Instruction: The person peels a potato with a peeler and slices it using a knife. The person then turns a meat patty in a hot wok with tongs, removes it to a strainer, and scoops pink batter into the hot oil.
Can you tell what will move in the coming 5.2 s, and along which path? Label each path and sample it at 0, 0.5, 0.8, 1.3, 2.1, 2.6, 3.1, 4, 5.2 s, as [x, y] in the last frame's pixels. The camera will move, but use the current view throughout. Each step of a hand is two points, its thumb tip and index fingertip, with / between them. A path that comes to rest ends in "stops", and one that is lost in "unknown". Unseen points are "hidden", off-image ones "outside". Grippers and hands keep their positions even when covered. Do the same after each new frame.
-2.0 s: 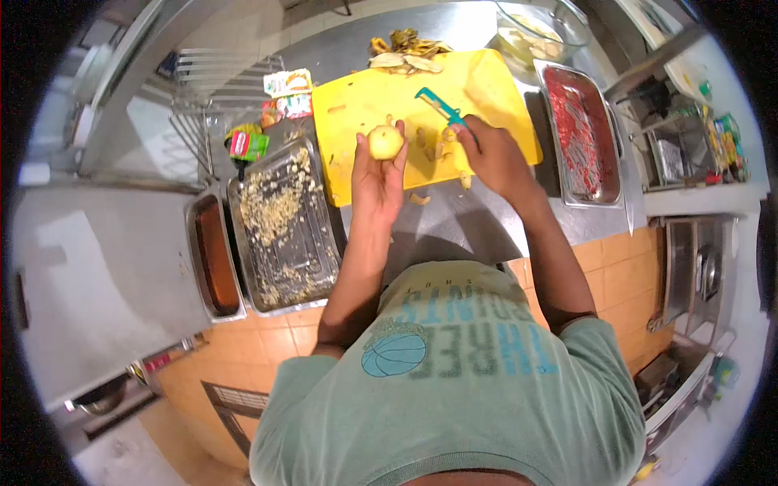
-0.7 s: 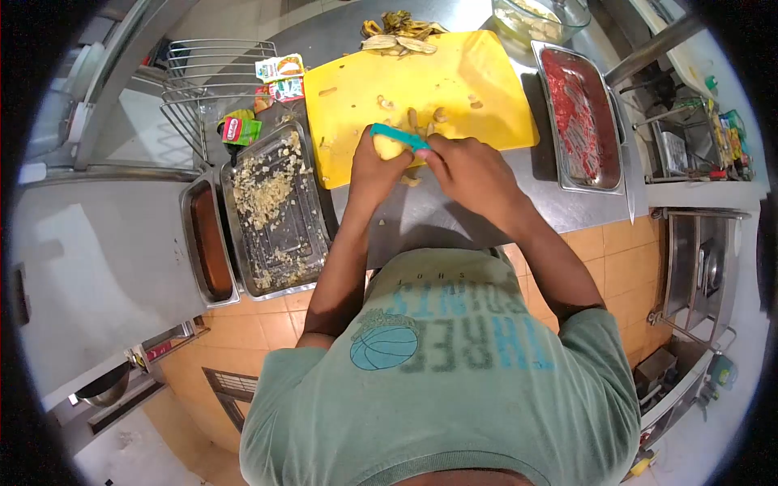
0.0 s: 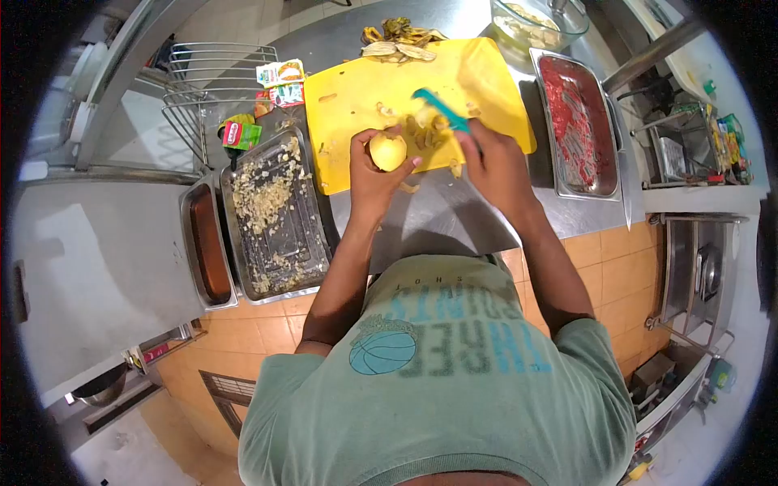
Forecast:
peeled potato: [388, 151] [377, 156] [375, 157] [378, 158] [377, 157] [381, 163] [378, 157] [366, 161] [360, 160]
teal vegetable peeler: [447, 113] [395, 158] [390, 158] [406, 154] [395, 164] [412, 152] [391, 165] [421, 129] [376, 155]
left hand: [414, 158]/[387, 129] [401, 162]/[380, 137] [400, 166]/[390, 145] [405, 163]/[387, 144] [409, 160]/[391, 137] [406, 167]/[388, 148] [398, 158]/[379, 138] [392, 164]/[371, 146] [332, 141]/[356, 136]
right hand: [457, 135]/[461, 136] [410, 172]/[422, 170] [408, 169]/[420, 167] [424, 170]/[435, 171] [413, 179]/[428, 172] [431, 169]/[447, 169] [409, 182]/[423, 174] [435, 148]/[450, 148] [393, 175]/[408, 172]

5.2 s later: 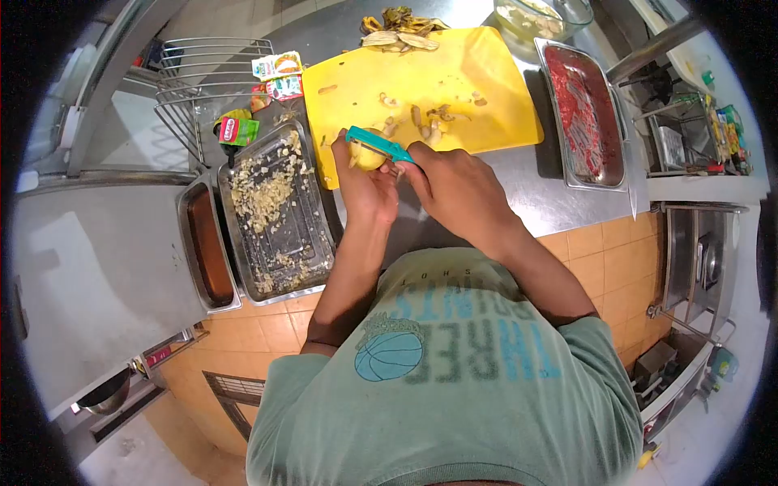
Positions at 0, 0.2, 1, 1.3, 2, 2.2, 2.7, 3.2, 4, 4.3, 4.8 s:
peeled potato: [368, 152] [362, 148] [375, 140] [377, 147] [361, 145] [370, 147] [378, 148] [390, 145] [444, 154] [482, 184] [529, 168]
teal vegetable peeler: [388, 147] [382, 146] [443, 109] [401, 145] [422, 129] [391, 155] [413, 133] [412, 141] [467, 141] [505, 180] [569, 157]
pile of potato peels: [433, 122] [433, 122] [433, 122] [433, 122] [433, 122] [433, 122] [433, 122] [433, 122] [433, 122] [433, 122] [414, 114]
left hand: [338, 133]/[363, 127] [334, 137]/[360, 126] [354, 126]/[389, 115] [349, 130]/[376, 120] [337, 130]/[365, 125] [346, 130]/[375, 127] [351, 129]/[378, 123] [362, 124]/[396, 123] [435, 159]/[444, 162] [434, 115]/[441, 122] [461, 116]/[456, 89]
right hand: [406, 167]/[420, 164] [401, 166]/[414, 160] [449, 131]/[461, 136] [419, 166]/[422, 155] [435, 150]/[445, 148] [411, 176]/[412, 158] [432, 156]/[447, 157] [433, 162]/[447, 164] [450, 169]/[447, 150] [506, 175]/[486, 179] [551, 167]/[544, 160]

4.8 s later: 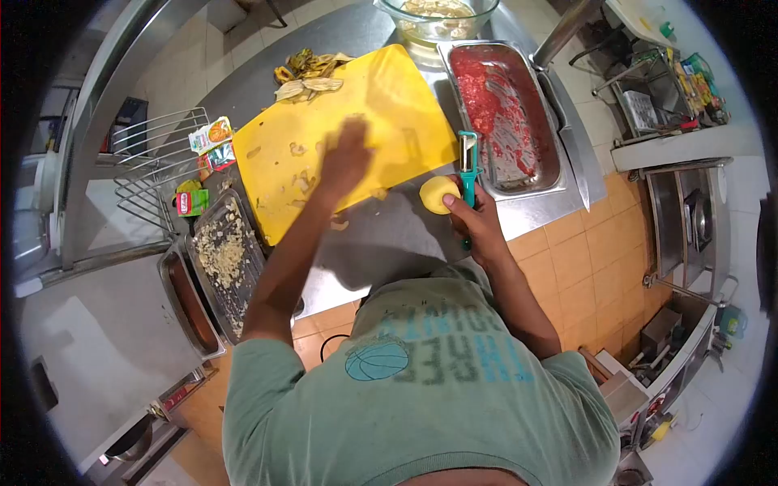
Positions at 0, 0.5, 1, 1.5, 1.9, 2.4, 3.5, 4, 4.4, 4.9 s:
peeled potato: [439, 194] [407, 146] [373, 139] [385, 147] [385, 147] [385, 147] hidden hidden hidden hidden
teal vegetable peeler: [468, 180] [418, 116] [368, 115] [408, 116] [312, 138] [325, 156] hidden hidden hidden hidden
pile of potato peels: [325, 164] [306, 163] [306, 156] [302, 165] [302, 165] [302, 165] hidden hidden hidden hidden
red-handled metal tongs: hidden hidden hidden hidden hidden hidden outside outside outside [596, 481]
left hand: [372, 151]/[363, 125] [375, 198]/[376, 187] [330, 185]/[329, 176] [344, 207]/[345, 194] [331, 233]/[335, 223] [316, 189]/[315, 176] [582, 397]/[585, 397] [622, 417]/[623, 419] [611, 437]/[610, 440] [615, 440]/[616, 439]
right hand: [445, 199]/[445, 187] [404, 158]/[412, 127] [370, 136]/[373, 113] [418, 126]/[422, 119] [331, 148]/[324, 139] [385, 239]/[396, 234] outside outside outside [593, 485]/[587, 482]

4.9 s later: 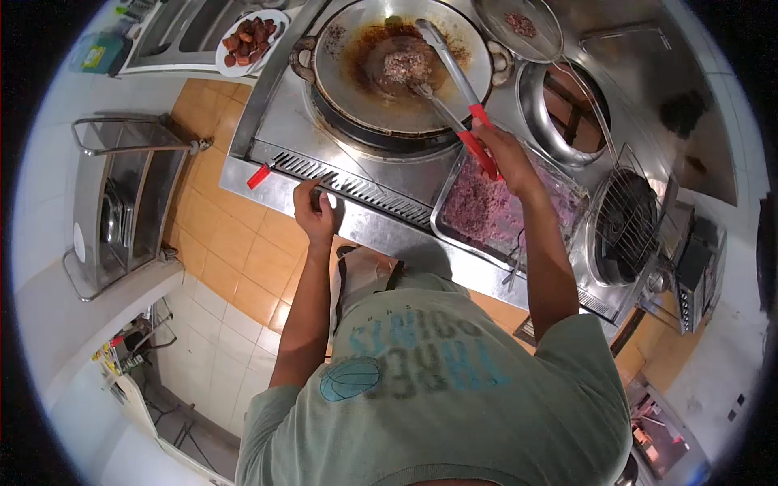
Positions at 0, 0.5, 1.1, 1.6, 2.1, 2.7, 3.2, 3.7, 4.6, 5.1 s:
red-handled metal tongs: [458, 107] [429, 45] [427, 67] [449, 48] [439, 65] [440, 70] [444, 77] [439, 136] [432, 194] [392, 204]
meat patty: [406, 66] [394, 52] [399, 61] [399, 64] [399, 64] [392, 62] [397, 65] [404, 69] stops
left hand: [322, 191]/[319, 182] [319, 193]/[313, 183] [319, 193]/[314, 185] [319, 194]/[314, 185] [321, 192]/[314, 185] [320, 196]/[315, 189] [321, 202]/[316, 184] [308, 201]/[306, 183] [271, 294]/[270, 282] [286, 336]/[289, 330]
right hand: [476, 122]/[474, 146] [468, 70]/[463, 102] [464, 100]/[469, 127] [479, 118]/[491, 126] [460, 133]/[481, 100] [457, 137]/[476, 106] [440, 142]/[465, 112] [426, 150]/[450, 129] [440, 160]/[473, 131] [402, 160]/[431, 124]

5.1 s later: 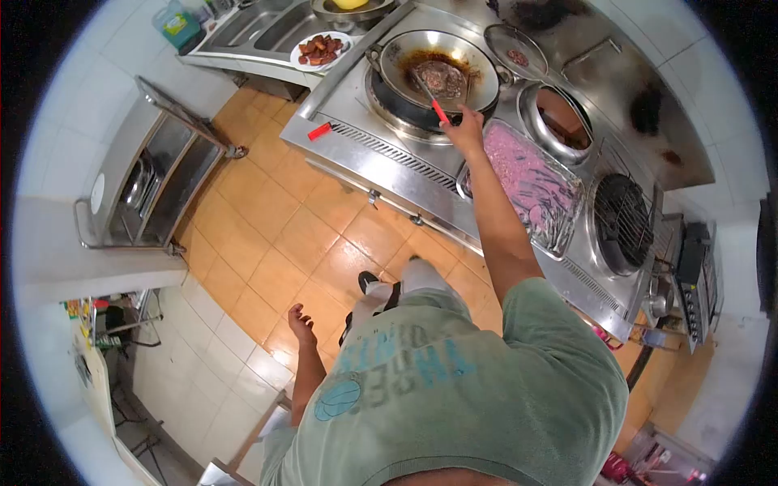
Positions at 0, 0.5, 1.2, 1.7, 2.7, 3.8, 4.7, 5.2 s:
red-handled metal tongs: [446, 101] [468, 102] [426, 179] hidden hidden hidden hidden hidden
large kitchen knife: hidden hidden hidden outside outside [190, 458] outside outside
left hand: [295, 310]/[299, 306] [337, 363]/[339, 357] [354, 428]/[352, 424] outside outside outside stops
right hand: [439, 124]/[460, 103] [453, 130]/[477, 107] [373, 394]/[385, 387] outside/[341, 485] outside [182, 457]/[181, 462] outside outside

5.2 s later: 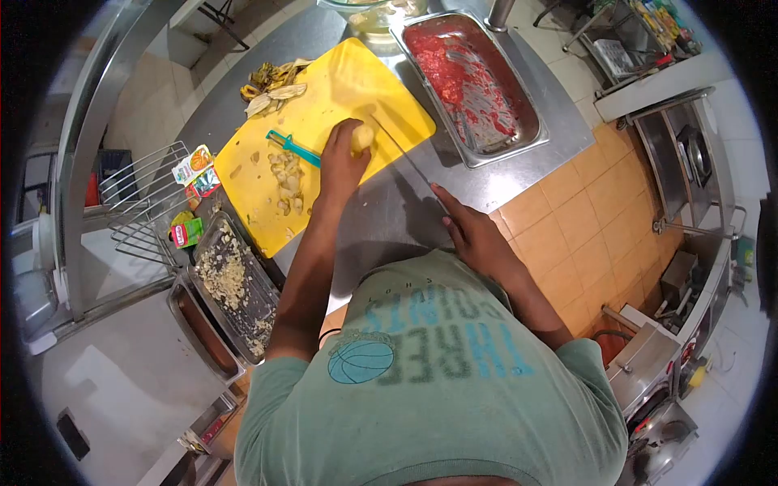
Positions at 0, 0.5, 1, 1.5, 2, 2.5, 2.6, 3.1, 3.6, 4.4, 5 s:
peeled potato: [361, 137] [358, 146] [354, 155] [354, 150] [354, 155] [350, 158] [349, 159] [351, 152] [334, 146] [319, 141] hidden
large kitchen knife: [419, 171] [416, 172] [409, 182] [408, 178] [400, 177] [394, 179] [392, 182] [386, 168] [358, 152] [358, 149] [366, 163]
left hand: [367, 147]/[361, 124] [368, 152]/[358, 137] [359, 152]/[355, 141] [363, 153]/[357, 139] [366, 158]/[352, 152] [357, 159]/[350, 152] [355, 160]/[348, 153] [355, 153]/[349, 145] [339, 149]/[329, 138] [326, 134]/[317, 118] [378, 125]/[364, 100]
right hand: [445, 222]/[437, 183] [445, 218]/[435, 182] [444, 229]/[428, 192] [443, 228]/[427, 188] [439, 226]/[421, 185] [434, 229]/[414, 188] [431, 232]/[408, 191] [421, 218]/[403, 177] [387, 192]/[371, 159] [387, 184]/[369, 154] [391, 194]/[373, 161]

